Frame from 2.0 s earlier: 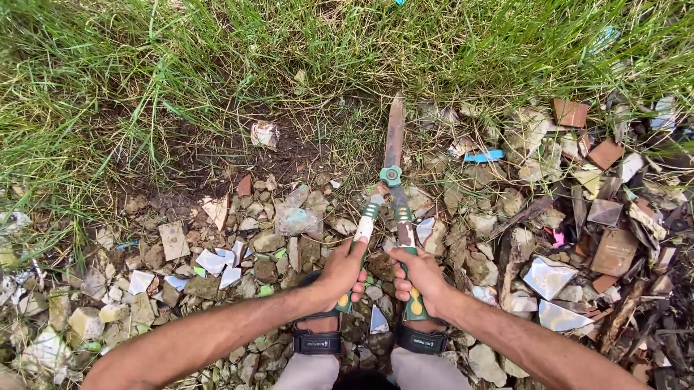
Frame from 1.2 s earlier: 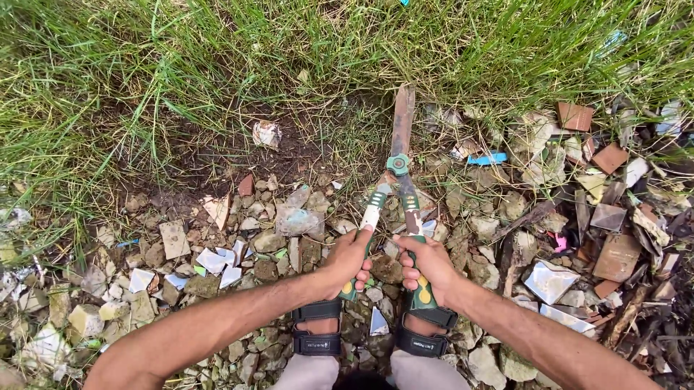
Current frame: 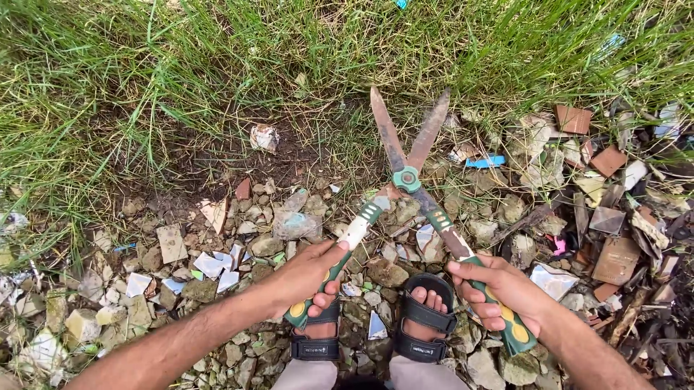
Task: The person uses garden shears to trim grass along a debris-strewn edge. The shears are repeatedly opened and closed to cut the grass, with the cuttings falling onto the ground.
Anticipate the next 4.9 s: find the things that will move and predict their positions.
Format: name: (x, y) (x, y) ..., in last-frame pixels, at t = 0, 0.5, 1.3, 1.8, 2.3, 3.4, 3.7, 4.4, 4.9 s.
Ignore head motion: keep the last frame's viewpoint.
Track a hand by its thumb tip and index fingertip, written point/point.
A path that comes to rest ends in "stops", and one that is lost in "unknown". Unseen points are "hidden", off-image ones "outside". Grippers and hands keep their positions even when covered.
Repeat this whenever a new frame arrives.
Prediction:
green-handled garden shears: (407, 179) (408, 147) (405, 150) (407, 136) (396, 145) (378, 168) (378, 164) (375, 181) (360, 144)
left hand: (345, 251)/(346, 242) (349, 207)/(351, 227) (354, 213)/(355, 228) (358, 204)/(364, 217) (370, 226)/(370, 231) (354, 247)/(354, 235) (356, 246)/(361, 243) (332, 266)/(333, 254) (338, 232)/(340, 241)
right hand: (448, 267)/(461, 283) (434, 225)/(435, 240) (427, 227)/(429, 241) (423, 210)/(421, 223) (399, 226)/(402, 234) (400, 238)/(392, 226) (403, 245)/(397, 248) (417, 272)/(421, 267) (394, 233)/(401, 241)

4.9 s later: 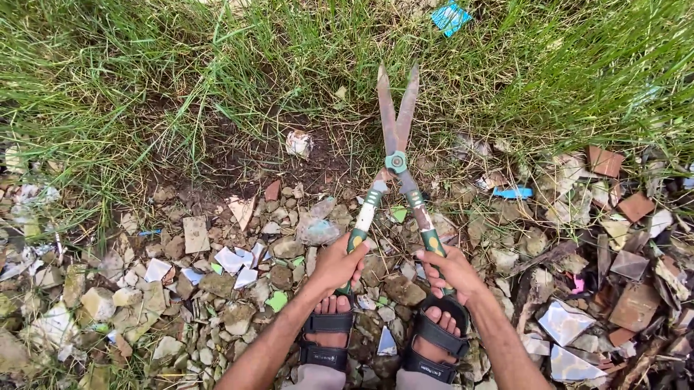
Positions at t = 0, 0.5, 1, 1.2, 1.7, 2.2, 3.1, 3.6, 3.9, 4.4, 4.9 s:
green-handled garden shears: (396, 161) (392, 156) (389, 157) (387, 151) (383, 143) (376, 147) (385, 157) (388, 129) (384, 137) (394, 153) (392, 149)
left hand: (365, 244)/(365, 253) (373, 238)/(373, 245) (354, 238)/(352, 246) (350, 230)/(348, 240) (353, 224)/(351, 232) (350, 230)/(350, 240) (333, 230)/(331, 241) (361, 209)/(360, 219) (364, 220)/(366, 227) (350, 231)/(350, 240) (354, 229)/(355, 237)
right hand: (419, 252)/(425, 260) (394, 248)/(401, 255) (420, 247)/(425, 255) (421, 237)/(424, 247) (399, 231)/(402, 242) (390, 236)/(394, 249) (429, 241)/(430, 253) (408, 215)/(410, 228) (394, 226)/(397, 238) (429, 239)/(426, 250) (433, 229)/(429, 244)

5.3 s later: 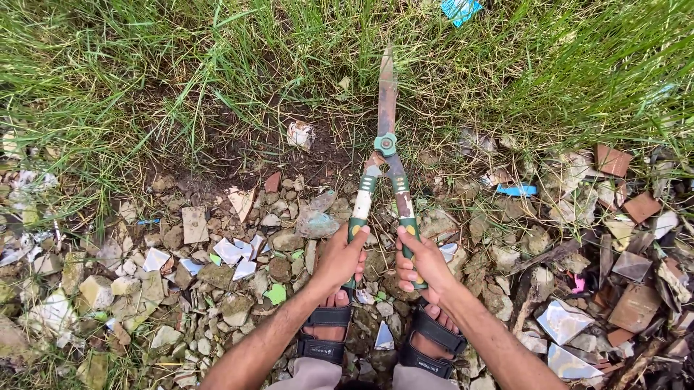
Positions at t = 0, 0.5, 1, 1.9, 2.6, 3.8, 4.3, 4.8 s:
green-handled garden shears: (386, 144) (388, 165) (388, 155) (397, 166) (388, 162) (392, 127) (374, 117) (377, 125)
left hand: (364, 229)/(366, 237) (347, 247)/(346, 257) (365, 236)/(367, 245) (350, 235)/(349, 246) (367, 236)/(368, 246) (351, 198)/(347, 205) (338, 196)/(338, 210) (350, 205)/(353, 214)
right hand: (403, 230)/(399, 247) (431, 248)/(428, 264) (402, 236)/(400, 255) (441, 240)/(439, 258) (404, 237)/(399, 256) (427, 204)/(420, 222) (407, 196)/(399, 216) (394, 207)/(386, 228)

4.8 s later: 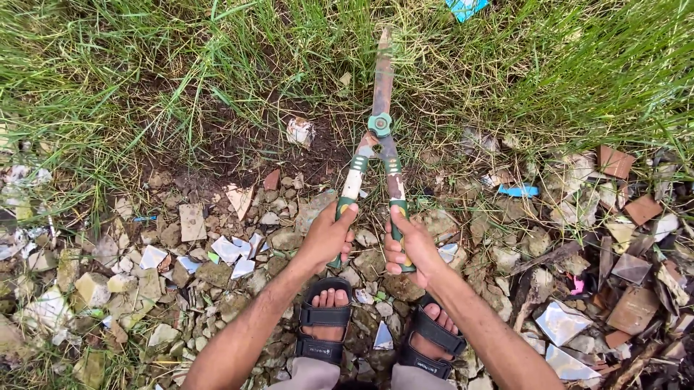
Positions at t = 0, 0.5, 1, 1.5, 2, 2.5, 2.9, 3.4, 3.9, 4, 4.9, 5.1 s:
green-handled garden shears: (381, 124) (380, 126) (376, 109) (375, 117) (407, 131) (393, 104) (391, 112) (395, 125) (394, 115) (384, 118) (394, 122) (389, 121)
left hand: (352, 206)/(354, 215) (335, 204)/(336, 215) (340, 189)/(341, 202) (347, 201)/(350, 212) (355, 205)/(353, 218) (356, 182)/(357, 195) (366, 191)/(369, 205) (353, 203)/(354, 213) (355, 195)/(356, 208) (362, 199)/(366, 210) (352, 201)/(353, 213) (355, 201)/(357, 213)
right hand: (396, 207)/(388, 228) (424, 203)/(414, 224) (407, 190)/(397, 211) (397, 202)/(387, 221) (461, 207)/(454, 227) (439, 174)/(426, 199) (419, 189)/(403, 212) (447, 198)/(431, 222) (439, 190)/(426, 216) (421, 195)/(406, 220) (447, 193)/(434, 220) (434, 193)/(422, 219)

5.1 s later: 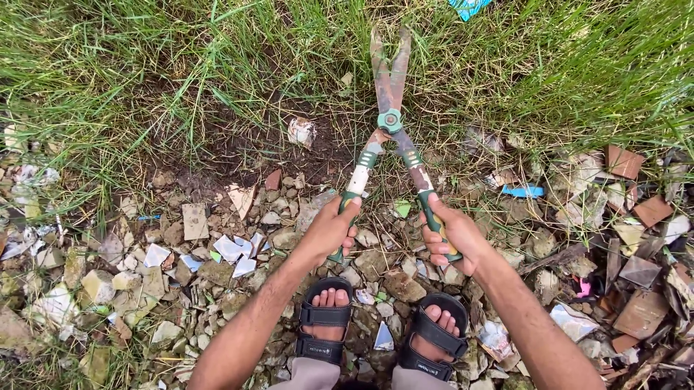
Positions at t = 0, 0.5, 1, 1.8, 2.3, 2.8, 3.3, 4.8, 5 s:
green-handled garden shears: (390, 120) (381, 123) (389, 125) (386, 128) (386, 128) (390, 135) (405, 124) (410, 104) (416, 116)
left hand: (355, 201)/(357, 213) (358, 203)/(361, 215) (346, 203)/(348, 213) (342, 202)/(345, 215) (365, 206)/(366, 217) (342, 205)/(344, 219) (365, 199)/(369, 211) (382, 186)/(384, 195) (378, 197)/(381, 207)
right hand: (436, 194)/(423, 220) (419, 199)/(404, 223) (443, 196)/(429, 223) (440, 200)/(427, 227) (415, 204)/(401, 227) (442, 208)/(429, 234) (443, 198)/(428, 222) (435, 184)/(420, 208) (449, 197)/(435, 221)

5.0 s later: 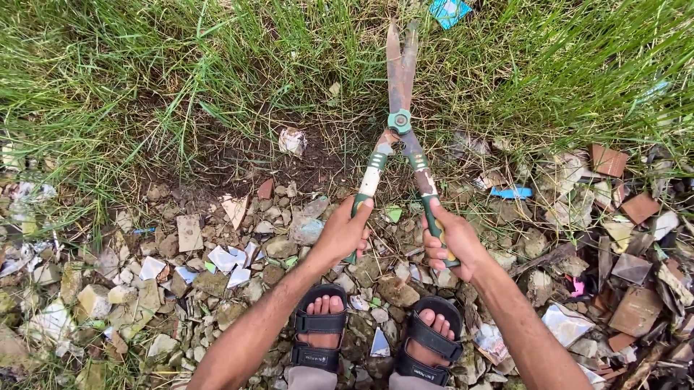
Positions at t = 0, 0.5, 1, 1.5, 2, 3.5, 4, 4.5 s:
green-handled garden shears: (400, 121) (422, 148) (406, 142) (402, 168) (387, 161) (394, 122) (407, 120) (398, 105)
left hand: (367, 202)/(370, 212) (361, 217)/(357, 221) (377, 221)/(375, 225) (345, 241)/(345, 249) (360, 242)/(357, 243) (367, 198)/(371, 208) (344, 193)/(345, 205) (370, 185)/(374, 192)
right hand: (437, 199)/(424, 224) (474, 225)/(461, 251) (429, 220)/(414, 243) (457, 242)/(445, 269) (412, 237)/(398, 261) (423, 196)/(406, 220) (470, 197)/(453, 226) (427, 180)/(411, 204)

